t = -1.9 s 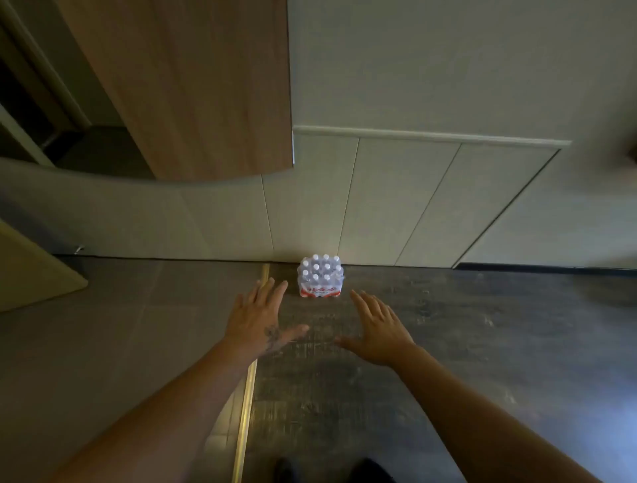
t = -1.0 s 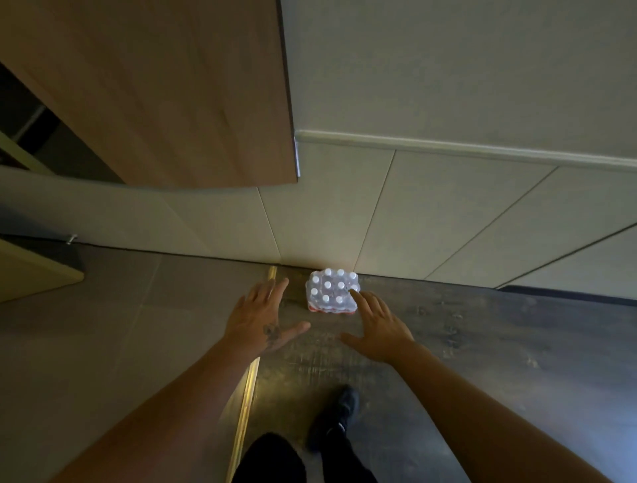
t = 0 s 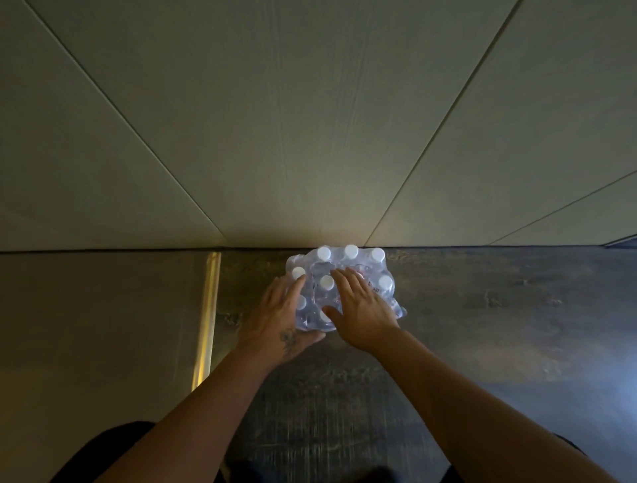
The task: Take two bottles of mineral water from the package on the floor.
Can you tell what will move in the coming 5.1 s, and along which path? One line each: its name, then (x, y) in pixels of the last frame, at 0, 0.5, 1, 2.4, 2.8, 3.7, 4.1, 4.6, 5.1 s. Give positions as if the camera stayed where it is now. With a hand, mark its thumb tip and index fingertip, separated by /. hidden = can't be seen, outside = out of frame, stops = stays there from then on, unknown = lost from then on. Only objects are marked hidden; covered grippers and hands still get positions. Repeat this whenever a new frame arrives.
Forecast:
clear water bottle with red and white label: (326, 289) (324, 286) (326, 271) (309, 258) (308, 251) (308, 247) (320, 239) (330, 238) (315, 237)
clear water bottle with red and white label: hidden hidden hidden (345, 289) (353, 253) (358, 233) (361, 228) (364, 224) (365, 232)
left hand: (331, 330)/(302, 273) (314, 303)/(301, 263) (341, 295)/(315, 252) (326, 281)/(310, 252) (327, 274)/(312, 244) (330, 272)/(315, 239) (341, 271)/(326, 238) (349, 272)/(334, 234) (335, 270)/(321, 238)
right hand: (323, 304)/(334, 268) (321, 289)/(326, 274) (336, 267)/(343, 252) (350, 282)/(349, 264) (362, 228)/(376, 210) (360, 211)/(368, 194) (353, 228)/(364, 203) (341, 255)/(353, 222) (348, 263)/(358, 231)

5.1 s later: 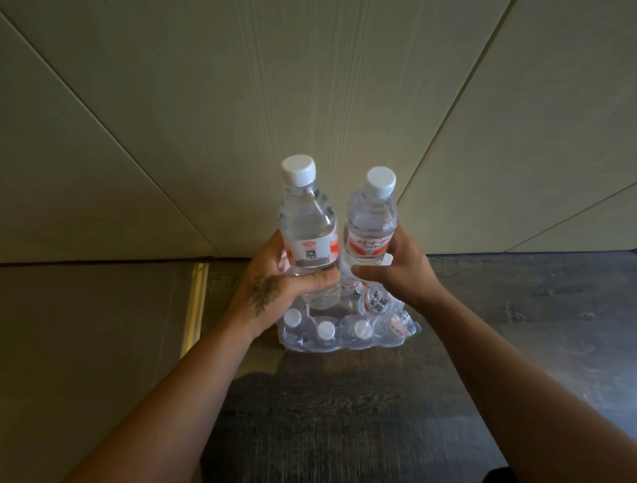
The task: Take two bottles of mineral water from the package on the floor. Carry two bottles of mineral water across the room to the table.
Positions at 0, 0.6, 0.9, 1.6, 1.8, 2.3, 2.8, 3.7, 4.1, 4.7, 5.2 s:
clear water bottle with red and white label: (310, 235) (296, 263) (278, 274) hidden hidden hidden hidden hidden hidden hidden hidden
clear water bottle with red and white label: (370, 230) (386, 252) (386, 275) hidden hidden hidden hidden hidden hidden hidden hidden
left hand: (335, 276)/(317, 237) (326, 302)/(310, 258) (309, 308)/(294, 271) unknown
right hand: (351, 269)/(362, 230) (382, 294)/(372, 265) (386, 315)/(370, 283) unknown

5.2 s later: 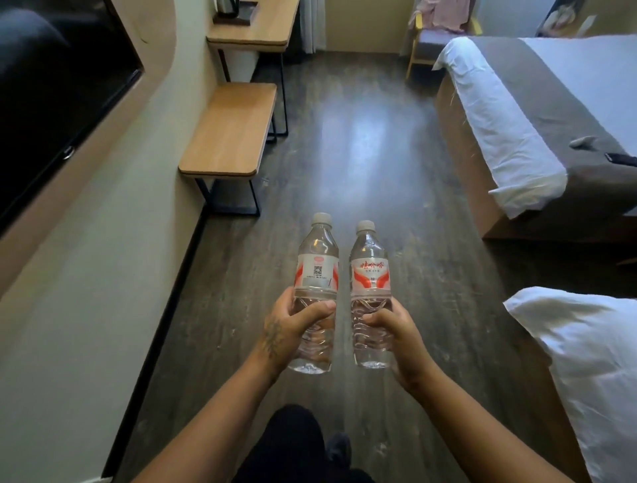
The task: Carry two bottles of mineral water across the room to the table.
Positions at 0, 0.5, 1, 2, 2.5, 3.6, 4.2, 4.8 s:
clear water bottle with red and white label: (316, 294) (320, 134) (329, 60) outside outside outside outside outside
clear water bottle with red and white label: (370, 295) (358, 145) (360, 71) outside outside outside outside outside
left hand: (334, 307)/(323, 289) (329, 129)/(323, 138) (337, 54)/(333, 65) outside outside outside outside outside
right hand: (363, 317)/(359, 297) (350, 149)/(349, 156) (355, 70)/(353, 81) outside/(349, 1) outside outside outside outside

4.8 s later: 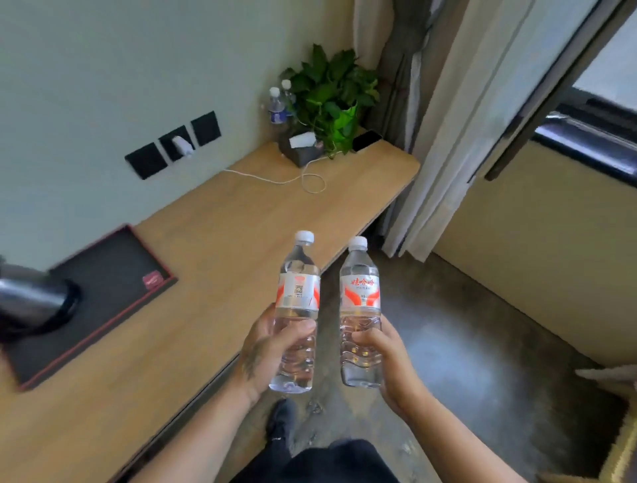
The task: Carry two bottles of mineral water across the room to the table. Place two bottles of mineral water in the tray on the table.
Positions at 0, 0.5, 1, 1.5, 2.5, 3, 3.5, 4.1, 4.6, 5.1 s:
clear water bottle with red and white label: (298, 313) (102, 382) (24, 354) (27, 316) (22, 255) (27, 219) (62, 227) (78, 242) (71, 235) (50, 227)
clear water bottle with red and white label: (360, 313) (179, 335) (107, 310) (113, 277) (94, 234) (82, 211) (99, 217) (103, 223) (108, 223) (80, 216)
left hand: (310, 327)/(309, 311) (116, 382)/(120, 365) (26, 357)/(49, 346) (29, 312)/(52, 313) (34, 252)/(36, 251) (42, 218)/(36, 216) (83, 233)/(63, 222) (97, 254)/(73, 243) (91, 245)/(64, 225) (50, 235)/(25, 208)
right hand: (353, 341)/(347, 319) (180, 366)/(175, 347) (101, 335)/(103, 323) (111, 298)/(112, 294) (96, 245)/(95, 242) (88, 228)/(81, 217) (103, 235)/(95, 221) (110, 242)/(99, 226) (111, 242)/(101, 226) (84, 219)/(71, 198)

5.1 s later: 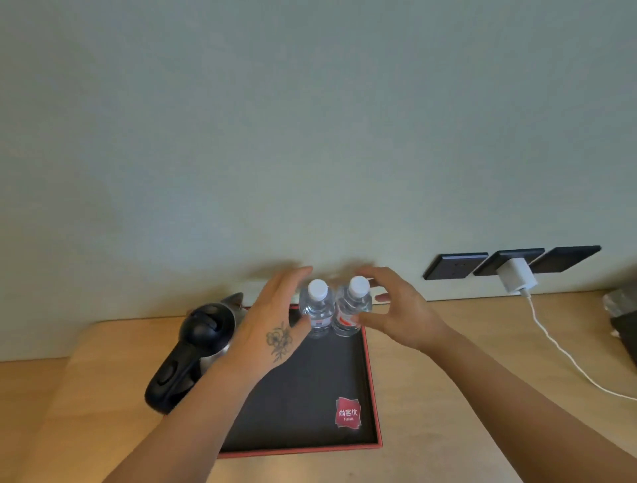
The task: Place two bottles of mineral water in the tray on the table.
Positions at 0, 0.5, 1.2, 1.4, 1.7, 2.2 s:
left hand: (311, 315)/(312, 269) (314, 302)/(321, 284) (332, 302)/(320, 284) (334, 300)/(320, 286) (332, 298)/(318, 287) (335, 290)/(306, 260)
right hand: (354, 316)/(357, 275) (362, 298)/(355, 287) (356, 304)/(357, 283) (358, 309)/(358, 280) (358, 306)/(357, 277) (358, 304)/(368, 262)

